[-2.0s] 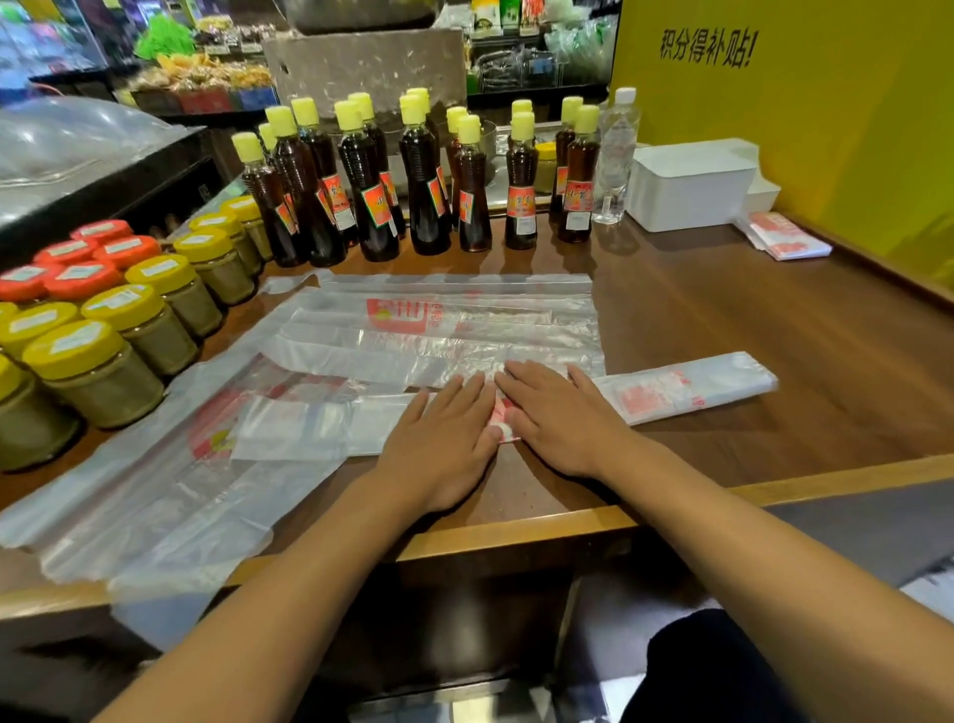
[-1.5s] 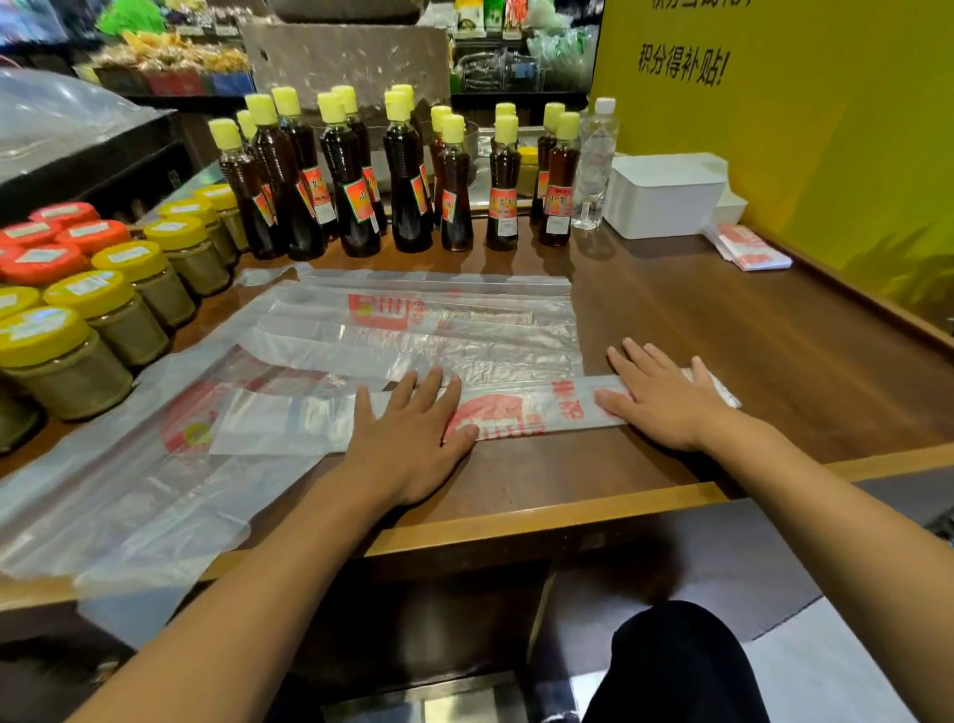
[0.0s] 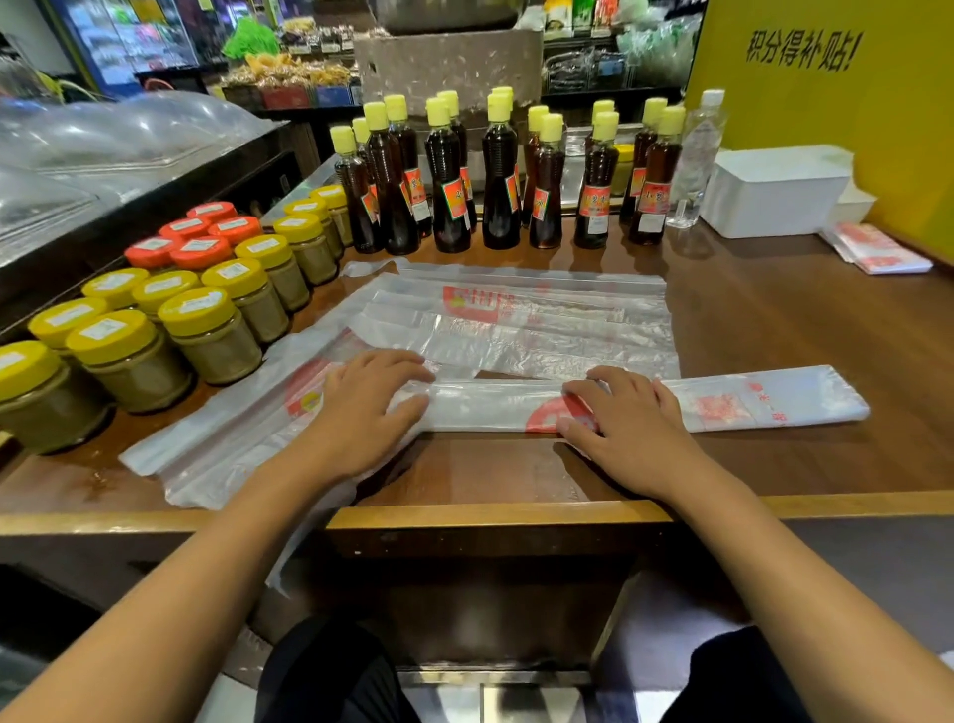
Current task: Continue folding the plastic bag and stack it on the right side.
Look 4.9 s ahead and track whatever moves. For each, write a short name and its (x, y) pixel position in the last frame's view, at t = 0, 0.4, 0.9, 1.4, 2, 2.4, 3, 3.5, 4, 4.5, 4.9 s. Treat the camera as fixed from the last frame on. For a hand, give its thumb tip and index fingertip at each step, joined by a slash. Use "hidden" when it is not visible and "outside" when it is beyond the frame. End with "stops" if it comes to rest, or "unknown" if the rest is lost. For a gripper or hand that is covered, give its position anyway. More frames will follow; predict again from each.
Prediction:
translucent plastic bag with red print: (549, 407) (567, 406) (582, 409) (584, 408) (625, 393) (637, 369) (637, 369) (645, 354) (655, 344) (661, 334) (672, 330)
left hand: (427, 390)/(436, 375) (552, 402)/(554, 364) (562, 407)/(557, 363) (564, 407)/(550, 360) (568, 386)/(567, 401) (579, 409)/(578, 383) (581, 432)/(596, 384) (603, 399)/(608, 410) (614, 394)/(614, 351) (614, 392)/(622, 362) (641, 440)/(640, 405)
right hand: (561, 416)/(561, 384) (577, 408)/(566, 373) (693, 398)/(708, 358) (746, 389)/(772, 354) (688, 345)/(684, 342) (668, 328)/(675, 323) (646, 356)/(648, 339) (645, 358)/(648, 341) (651, 361)/(650, 345) (633, 369)/(640, 363) (639, 372)/(655, 362)

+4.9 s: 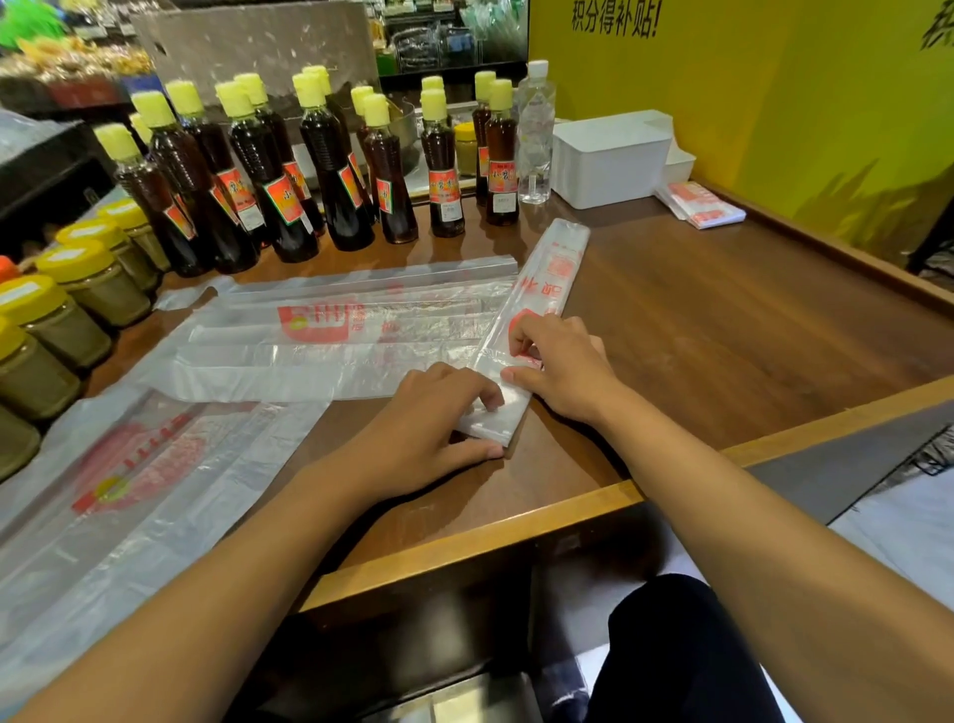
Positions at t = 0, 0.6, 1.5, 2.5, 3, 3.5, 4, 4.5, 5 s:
translucent plastic bag with red print: (522, 321) (531, 311) (543, 334) (540, 332) (542, 331) (543, 331) (547, 322) (546, 328) (550, 314)
left hand: (507, 445)/(502, 406) (498, 407)/(493, 414) (468, 357)/(494, 388) (516, 387)/(500, 412) (508, 371)/(485, 394) (514, 371)/(481, 386) (516, 375)/(520, 336) (525, 418)/(529, 352) (548, 394)/(528, 368)
right hand: (501, 367)/(514, 355) (513, 355)/(502, 362) (551, 396)/(542, 380) (559, 381)/(575, 409) (564, 373)/(579, 409) (550, 388)/(580, 406) (561, 393)/(555, 346) (559, 414)/(554, 352) (563, 385)/(551, 355)

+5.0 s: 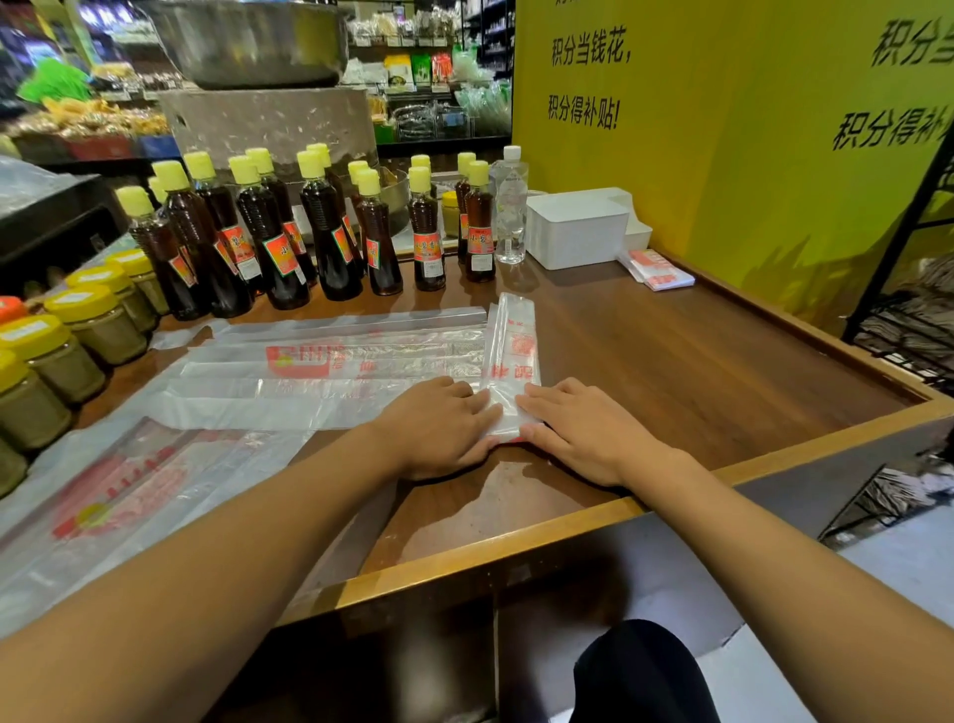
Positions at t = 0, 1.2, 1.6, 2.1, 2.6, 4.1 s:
translucent plastic bag with red print: (511, 362) (508, 375) (514, 383) (510, 391) (510, 398) (490, 408)
left hand: (506, 434)/(493, 411) (477, 390)/(474, 412) (482, 385)/(475, 407) (489, 391)/(473, 369) (493, 403)/(462, 346) (498, 445)/(473, 385)
right hand: (521, 426)/(514, 400) (537, 402)/(530, 403) (530, 413)/(537, 402) (530, 412)/(530, 384) (525, 418)/(537, 365) (508, 437)/(499, 382)

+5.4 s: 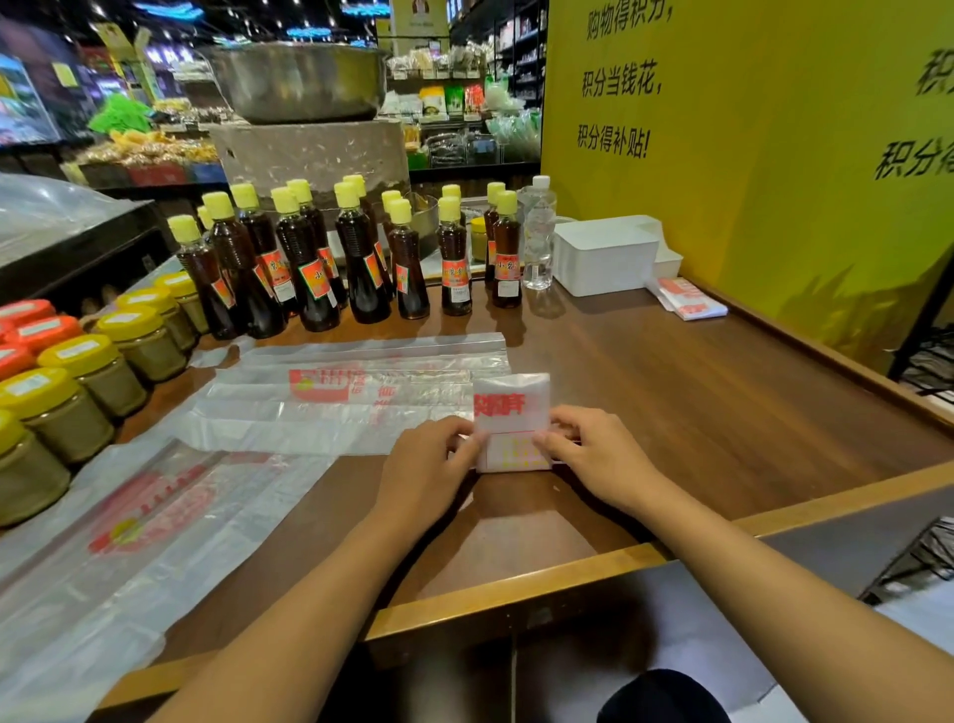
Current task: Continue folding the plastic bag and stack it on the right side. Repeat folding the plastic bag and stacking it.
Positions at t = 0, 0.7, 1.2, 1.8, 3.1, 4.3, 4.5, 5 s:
translucent plastic bag with red print: (511, 423) (506, 453) (505, 461) (507, 456) (497, 464) (626, 306) (626, 301) (637, 302)
left hand: (485, 431)/(484, 435) (494, 398)/(496, 401) (508, 405)/(494, 358) (506, 454)/(493, 409) (513, 489)/(491, 427) (595, 378)/(590, 354) (592, 376)/(591, 370) (584, 381)/(584, 366)
right hand: (534, 435)/(529, 434) (527, 446)/(541, 453) (523, 450)/(518, 431) (523, 454)/(504, 415) (500, 455)/(496, 430) (629, 322)/(631, 318) (629, 316)/(631, 321) (595, 370)/(594, 369)

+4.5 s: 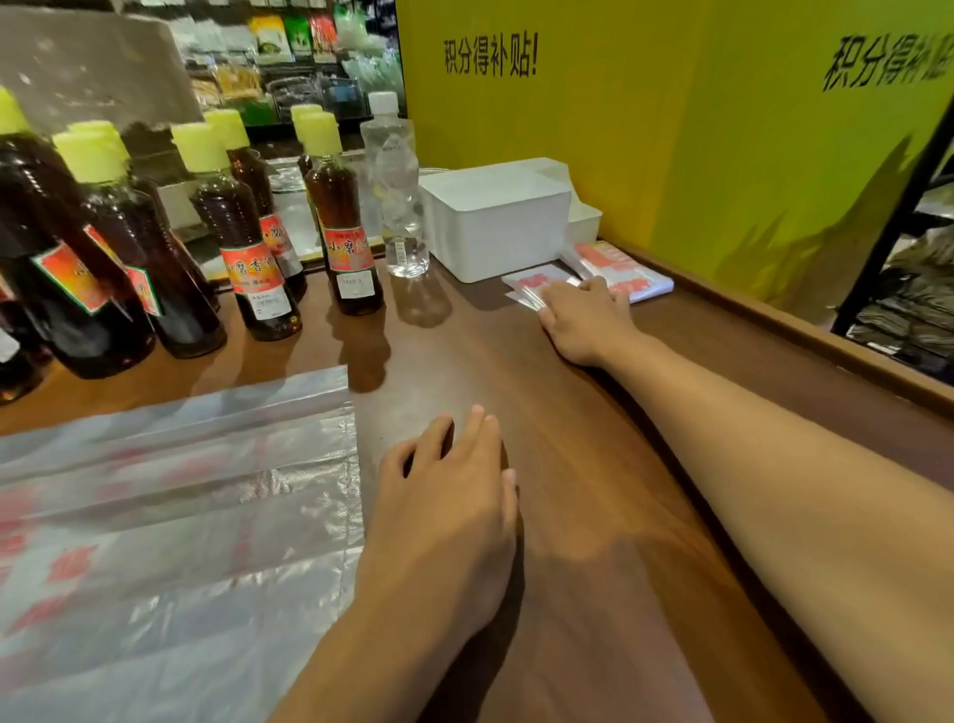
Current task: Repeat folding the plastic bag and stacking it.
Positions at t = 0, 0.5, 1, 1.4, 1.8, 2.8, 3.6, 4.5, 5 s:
translucent plastic bag with red print: (149, 544) (149, 544) (110, 511) (136, 506) (144, 517) (96, 538) (127, 528) (212, 562) (174, 580)
left hand: (504, 448)/(501, 431) (492, 458)/(489, 421) (117, 673)/(149, 562) outside outside outside outside outside outside
right hand: (546, 307)/(549, 312) (508, 424)/(505, 414) (411, 686)/(422, 573) outside/(138, 599) (251, 651)/(281, 576) outside/(266, 547) (383, 596)/(354, 629) (432, 541)/(441, 569) (428, 572)/(447, 595)

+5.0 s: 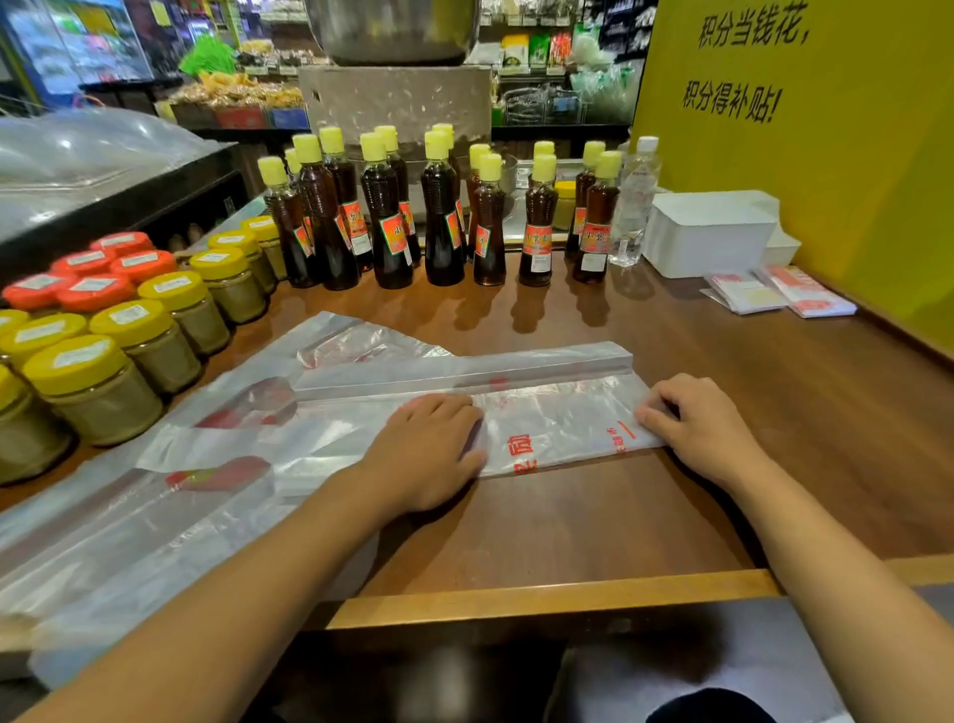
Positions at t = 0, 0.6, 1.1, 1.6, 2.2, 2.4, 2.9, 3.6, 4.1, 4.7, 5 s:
translucent plastic bag with red print: (447, 410) (445, 415) (442, 416) (423, 426) (439, 424) (437, 423) (424, 425) (420, 424) (426, 420) (418, 410) (425, 407)
left hand: (490, 447)/(485, 413) (463, 429)/(461, 420) (460, 446)/(450, 400) (371, 449)/(358, 406) (507, 422)/(501, 365) (524, 444)/(515, 400) (477, 456)/(470, 403) (482, 452)/(464, 398) (485, 451)/(454, 386) (478, 448)/(467, 394) (477, 459)/(462, 398)
right hand: (635, 410)/(643, 423) (635, 404)/(623, 413) (566, 417)/(553, 395) (563, 418)/(554, 382) (557, 419)/(555, 384) (553, 422)/(553, 383) (560, 421)/(572, 379) (467, 393)/(462, 364) (495, 376)/(488, 350) (515, 369)/(521, 360) (520, 351)/(525, 356)

